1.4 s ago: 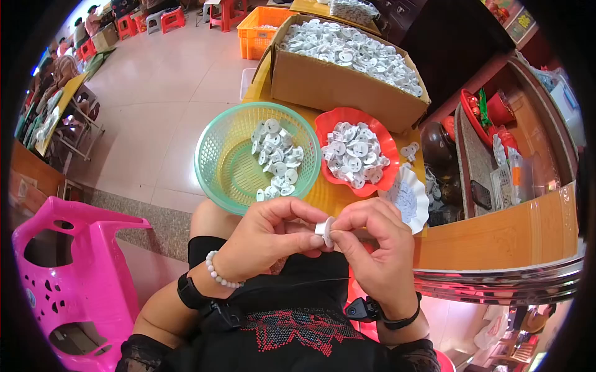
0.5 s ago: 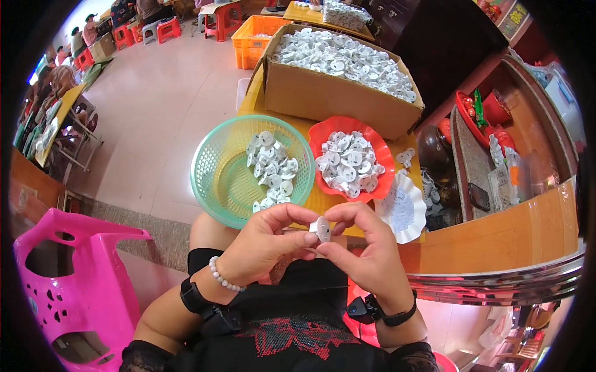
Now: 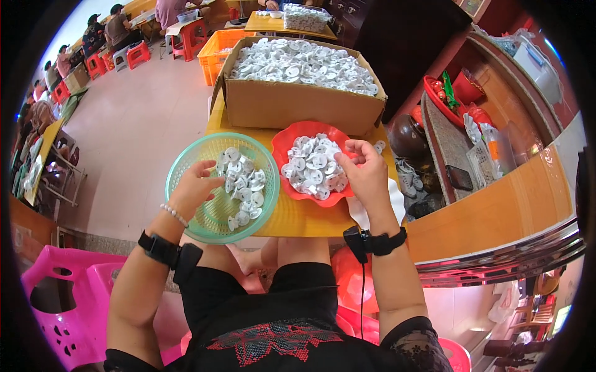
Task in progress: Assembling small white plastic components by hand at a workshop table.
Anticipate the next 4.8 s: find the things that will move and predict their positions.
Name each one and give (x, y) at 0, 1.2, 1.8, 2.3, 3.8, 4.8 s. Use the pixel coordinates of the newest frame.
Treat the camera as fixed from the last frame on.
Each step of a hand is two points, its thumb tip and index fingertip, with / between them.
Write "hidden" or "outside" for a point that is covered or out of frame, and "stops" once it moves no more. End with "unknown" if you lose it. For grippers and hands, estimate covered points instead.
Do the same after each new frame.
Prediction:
round white plastic component: hidden (205, 171) (276, 242) (274, 246) (278, 240) (282, 236)
left hand: (222, 178)/(217, 164) (208, 177)/(208, 169) (260, 250)/(278, 221) (272, 243)/(285, 224) (279, 254)/(281, 223) (281, 248)/(282, 218)
right hand: (340, 155)/(348, 146) (378, 204)/(378, 197) (331, 226)/(331, 218) (290, 261)/(290, 255) (294, 243)/(296, 238) (280, 247)/(286, 226)

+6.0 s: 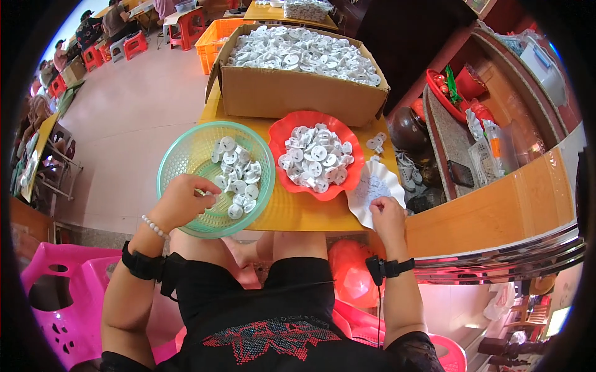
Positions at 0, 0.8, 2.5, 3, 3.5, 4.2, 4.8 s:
round white plastic component: (210, 195) (261, 228) (282, 238) (281, 242) (286, 241) (312, 187) hidden
left hand: (213, 202)/(215, 199) (241, 225)/(253, 212) (265, 238)/(285, 220) (271, 242)/(285, 227) (278, 242)/(290, 226) (262, 216)/(262, 194) (213, 181)/(217, 180)
right hand: (372, 206)/(375, 205) (381, 198)/(380, 195) (309, 236)/(312, 232) (294, 243)/(297, 237) (298, 243)/(302, 238) (305, 199)/(315, 176) (372, 199)/(375, 195)

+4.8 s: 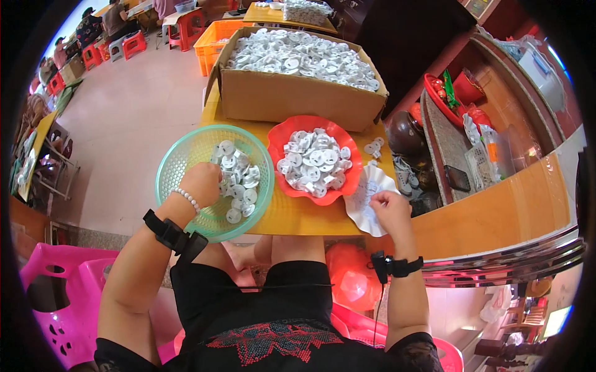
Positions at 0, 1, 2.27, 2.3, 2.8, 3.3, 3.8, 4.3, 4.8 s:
round white plastic component: hidden (226, 214) (288, 246) (288, 244) (287, 246) (286, 245) (287, 245) (325, 180) hidden
left hand: (213, 184)/(217, 183) (226, 219)/(220, 208) (282, 258)/(287, 233) (281, 257)/(288, 234) (277, 248)/(288, 227) (276, 251)/(287, 237) (280, 251)/(289, 239) (252, 200)/(249, 184) (225, 198)/(226, 188)
right hand: (371, 204)/(374, 200) (375, 204)/(375, 202) (293, 252)/(304, 249) (293, 252)/(304, 249) (296, 251)/(307, 248) (293, 257)/(299, 251) (295, 254)/(299, 250) (318, 188)/(329, 169) (377, 191)/(380, 190)

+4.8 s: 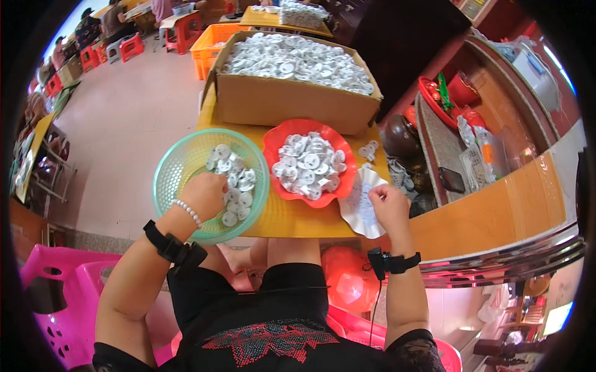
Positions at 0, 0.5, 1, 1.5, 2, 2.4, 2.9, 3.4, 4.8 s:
round white plastic component: hidden (219, 194) (273, 243) (285, 245) (287, 248) (288, 251) (283, 249) (284, 249) (327, 160)
left hand: (220, 201)/(221, 191) (223, 197)/(217, 193) (269, 248)/(279, 232) (276, 258)/(288, 235) (280, 261)/(288, 237) (285, 269)/(287, 239) (280, 262)/(283, 238) (282, 263)/(285, 238) (227, 189)/(227, 170)
right hand: (370, 194)/(374, 193) (368, 210)/(370, 209) (375, 208)/(373, 204) (375, 207)/(377, 205) (368, 209)/(367, 211) (303, 253)/(308, 251) (298, 253)/(307, 253) (294, 252)/(302, 252) (334, 165)/(329, 164)

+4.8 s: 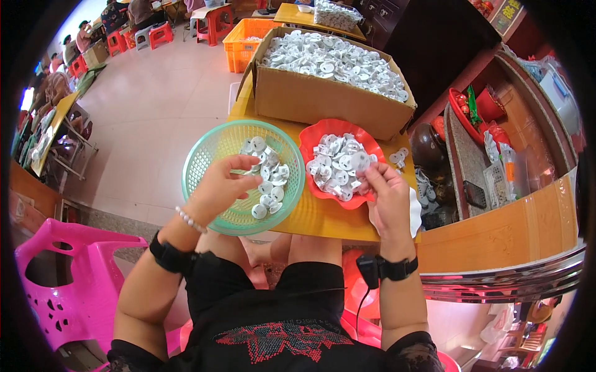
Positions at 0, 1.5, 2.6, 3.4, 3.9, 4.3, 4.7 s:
round white plastic component: hidden (307, 244) (318, 252) (317, 246) (317, 246) (320, 231) hidden
left hand: (260, 181)/(260, 163) (303, 253)/(310, 238) (311, 263)/(320, 237) (312, 256)/(317, 231) (311, 254)/(317, 231) (309, 253)/(318, 223) (252, 191)/(254, 174)
right hand: (368, 169)/(363, 167) (395, 214)/(396, 213) (338, 255)/(342, 254) (334, 251)/(337, 247) (328, 253)/(334, 247) (316, 245)/(317, 224) (372, 162)/(382, 151)

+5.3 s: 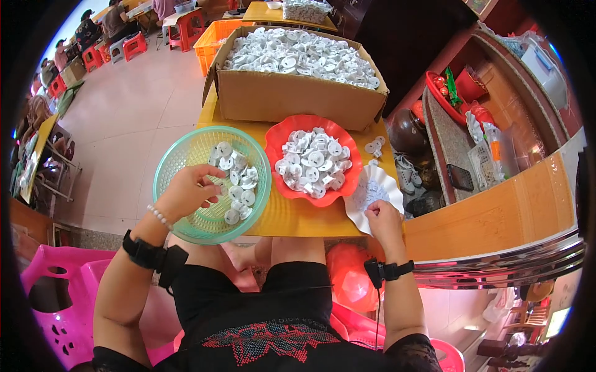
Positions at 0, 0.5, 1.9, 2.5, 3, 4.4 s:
round white plastic component: hidden (225, 200) (247, 233) (268, 235) (271, 245) (298, 210)
left hand: (219, 191)/(223, 182) (218, 202)/(230, 182) (241, 241)/(241, 221) (247, 232)/(270, 213) (254, 234)/(277, 230) (262, 217)/(261, 200)
right hand: (368, 214)/(371, 210) (377, 208)/(379, 205) (375, 207)/(376, 204) (323, 233)/(318, 226) (289, 249)/(288, 243) (292, 235)/(290, 213)

